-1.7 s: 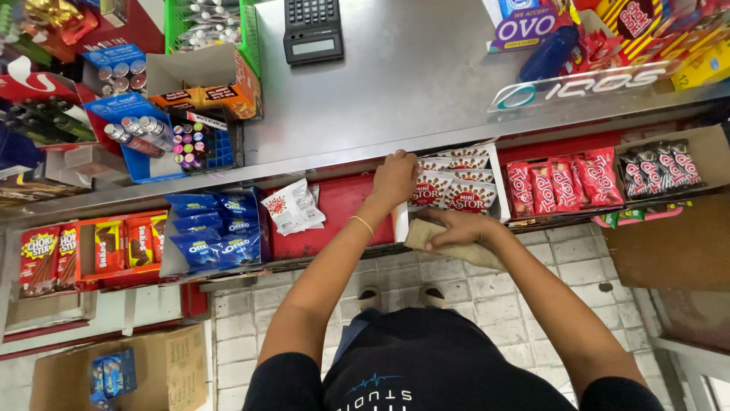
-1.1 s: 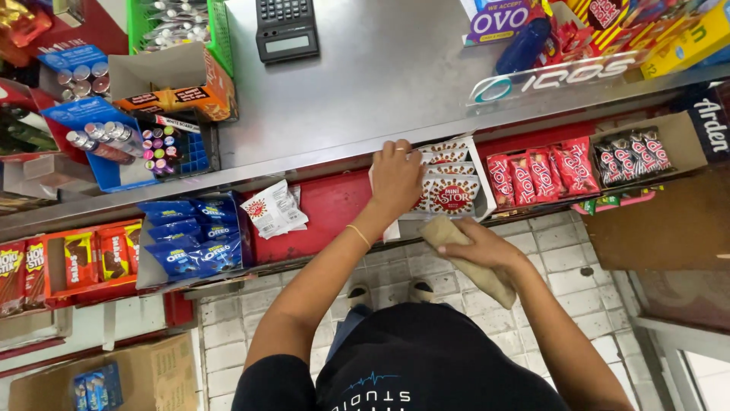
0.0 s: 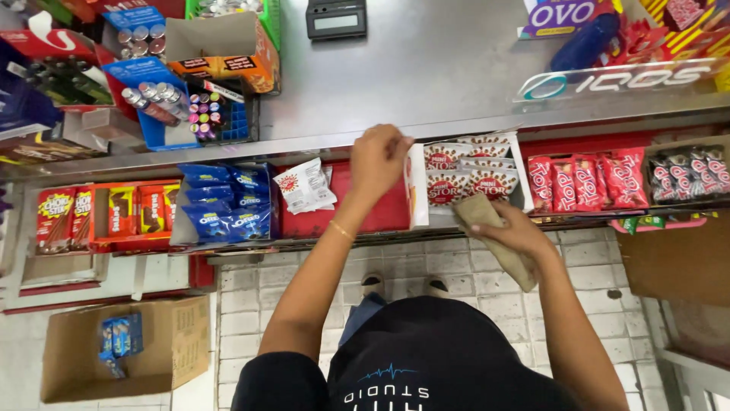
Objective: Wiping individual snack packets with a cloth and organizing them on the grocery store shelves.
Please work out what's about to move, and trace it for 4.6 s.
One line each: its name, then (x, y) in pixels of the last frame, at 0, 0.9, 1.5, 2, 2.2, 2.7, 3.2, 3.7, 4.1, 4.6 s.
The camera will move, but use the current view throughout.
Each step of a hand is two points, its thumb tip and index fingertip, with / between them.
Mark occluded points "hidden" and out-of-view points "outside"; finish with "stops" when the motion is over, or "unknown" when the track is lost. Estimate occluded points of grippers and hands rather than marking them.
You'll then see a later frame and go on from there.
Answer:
beige cloth: (495, 237) (512, 258) (457, 296) (344, 239) (362, 231) (405, 245) (340, 259) (422, 256) (468, 251) (525, 286)
white Mini Astor snack packet: (302, 186) (307, 183) (338, 205) (364, 246) (357, 242) (346, 227) (363, 214) (363, 230) (422, 243) (491, 237)
left hand: (409, 142)/(402, 142) (339, 189)/(289, 176) (320, 198)/(324, 196) (339, 211)/(355, 222) (319, 215)/(344, 225) (302, 197)/(337, 199) (308, 198)/(342, 205) (314, 198)/(354, 197) (390, 202)/(419, 209) (482, 193)/(485, 202)
right hand: (476, 234)/(479, 212) (518, 249)/(517, 232) (457, 294)/(471, 251) (338, 266)/(342, 234) (359, 254)/(361, 220) (389, 237)/(405, 212) (344, 286)/(327, 262) (420, 279)/(421, 249) (456, 271)/(465, 243) (503, 262)/(517, 233)

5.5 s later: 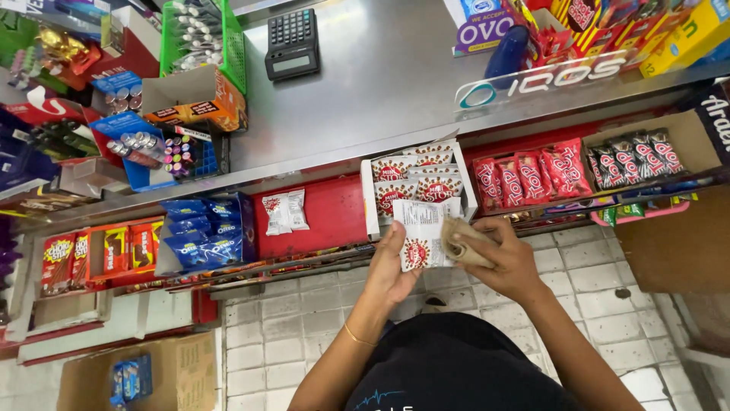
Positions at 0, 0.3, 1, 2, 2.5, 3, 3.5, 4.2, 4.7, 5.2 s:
beige cloth: (465, 243) (461, 231) (474, 241) (486, 281) (481, 246) (485, 265) (484, 267) (479, 268) (470, 259) (458, 233)
white Mini Astor snack packet: (425, 233) (426, 243) (434, 252) (432, 227) (424, 198) (404, 206) (399, 210) (396, 217) (391, 210) (391, 210)
left hand: (394, 224)/(411, 218) (403, 232)/(418, 230) (386, 229)/(401, 211) (408, 206)/(409, 208) (407, 188)/(406, 183) (398, 195)/(403, 190) (392, 197)/(402, 195) (391, 198)/(395, 196) (301, 193)/(304, 195) (311, 217)/(270, 201)
right hand: (461, 264)/(460, 241) (450, 258)/(457, 226) (466, 259)/(469, 233) (458, 240)/(463, 246) (459, 220)/(465, 218) (467, 241)/(474, 236) (466, 246)/(472, 236) (460, 250)/(466, 238) (457, 239)/(463, 234) (493, 218)/(459, 185)

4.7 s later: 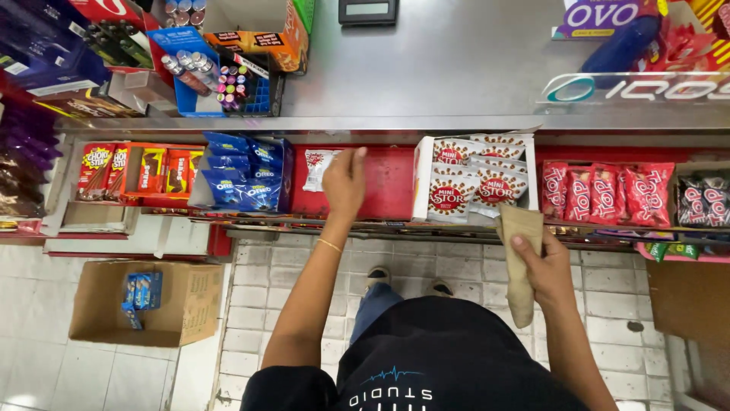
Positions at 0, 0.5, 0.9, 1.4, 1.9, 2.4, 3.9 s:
beige cloth: (520, 260) (532, 233) (516, 236) (383, 198) (423, 197) (366, 215) (415, 221)
white Mini Astor snack packet: (321, 170) (327, 164) (341, 179) (374, 203) (372, 199) (395, 192) (425, 182)
left hand: (358, 151)/(360, 153) (353, 178)/(315, 151) (323, 182)/(338, 172) (361, 186)/(376, 178) (348, 181)/(363, 183) (372, 176)/(377, 182) (383, 153)/(411, 178)
right hand: (512, 237)/(519, 233) (586, 228)/(546, 181) (532, 232)/(512, 196) (376, 224)/(377, 191) (414, 216)/(422, 192) (368, 245)/(358, 214) (410, 248)/(409, 220)

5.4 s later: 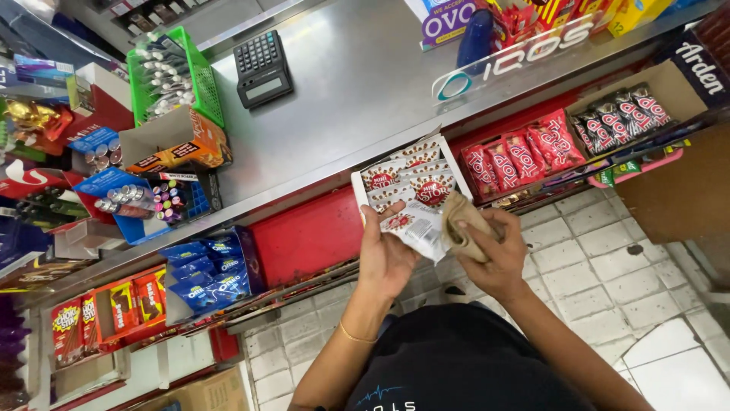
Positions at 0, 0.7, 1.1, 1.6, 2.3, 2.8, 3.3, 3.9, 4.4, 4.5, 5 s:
beige cloth: (464, 225) (512, 222) (514, 233) (500, 232) (491, 236) (482, 224) (479, 224) (478, 220) (487, 209) (486, 207) (477, 211)
white Mini Astor display box: (411, 185) (411, 185) (411, 185) (411, 185) (411, 185) (411, 185) (411, 185) (411, 185) (411, 185) (398, 194) (390, 200)
white Mini Astor snack packet: (415, 227) (426, 180) (419, 191) (425, 202) (429, 203) (433, 203) stops
left hand: (359, 209)/(400, 201) (412, 180)/(410, 176) (414, 192)/(410, 192) (421, 194)/(421, 198) (426, 196)/(430, 196) (435, 184)/(433, 184) (439, 187)/(438, 191) (430, 204)/(420, 181) (343, 198)/(326, 207) (349, 196)/(338, 209) (351, 202)/(343, 202)
right hand: (455, 244)/(461, 224) (502, 208)/(513, 202) (505, 218)/(516, 212) (489, 216)/(502, 202) (480, 220)/(492, 205) (474, 208)/(484, 198) (468, 210)/(477, 200) (471, 208)/(481, 197) (487, 191)/(488, 187) (486, 188)/(484, 186) (473, 187)/(471, 193)

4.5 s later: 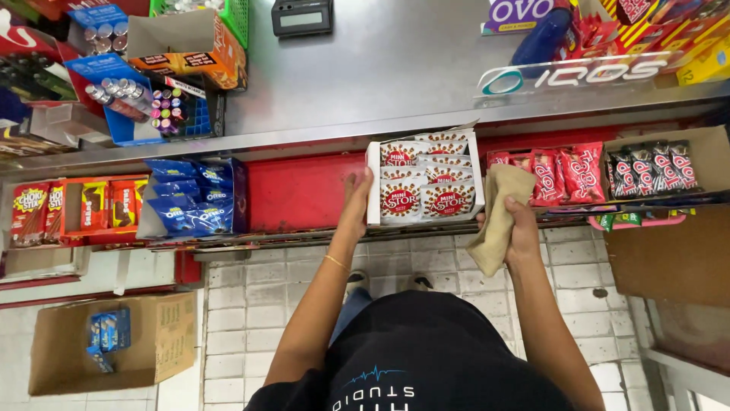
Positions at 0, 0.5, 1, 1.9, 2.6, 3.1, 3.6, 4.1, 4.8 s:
beige cloth: (501, 217) (491, 218) (410, 205) (379, 223) (365, 228) stops
white Mini Astor display box: (423, 178) (419, 180) (318, 170) (302, 183) (292, 189) (281, 191) stops
left hand: (371, 163)/(352, 173) (375, 171)/(362, 168) (260, 169)/(259, 164) (264, 174)/(258, 165) (266, 195)/(256, 172) (313, 157)/(320, 147) (321, 153)/(323, 144) (303, 147)/(308, 134) (308, 141)/(310, 139)
right hand: (508, 198)/(506, 195) (496, 193)/(491, 199) (402, 188)/(407, 174) (372, 206)/(379, 198) (351, 210)/(362, 195) (347, 211)/(360, 195) stops

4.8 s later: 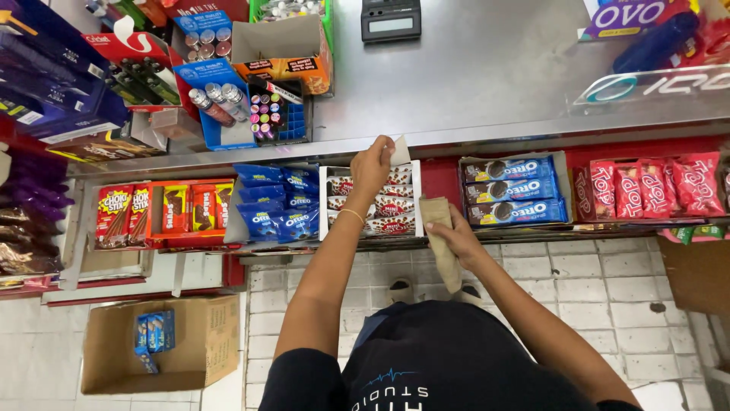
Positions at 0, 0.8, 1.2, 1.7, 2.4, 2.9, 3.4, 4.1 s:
beige cloth: (440, 241) (439, 239) (449, 215) (422, 178) (422, 174) (462, 201) (439, 223) (448, 213)
left hand: (390, 150)/(392, 148) (393, 155)/(392, 151) (386, 158)/(392, 152) (383, 167)/(391, 155) (386, 182)/(387, 175) (390, 172)/(386, 155) (419, 198)/(399, 168) (367, 242)/(328, 220)
right hand: (427, 226)/(434, 207) (426, 224)/(433, 207) (445, 202)/(444, 194) (401, 173)/(409, 168) (400, 174)/(418, 174) (449, 179)/(455, 181) (433, 198)/(436, 199) (442, 192)/(447, 190)

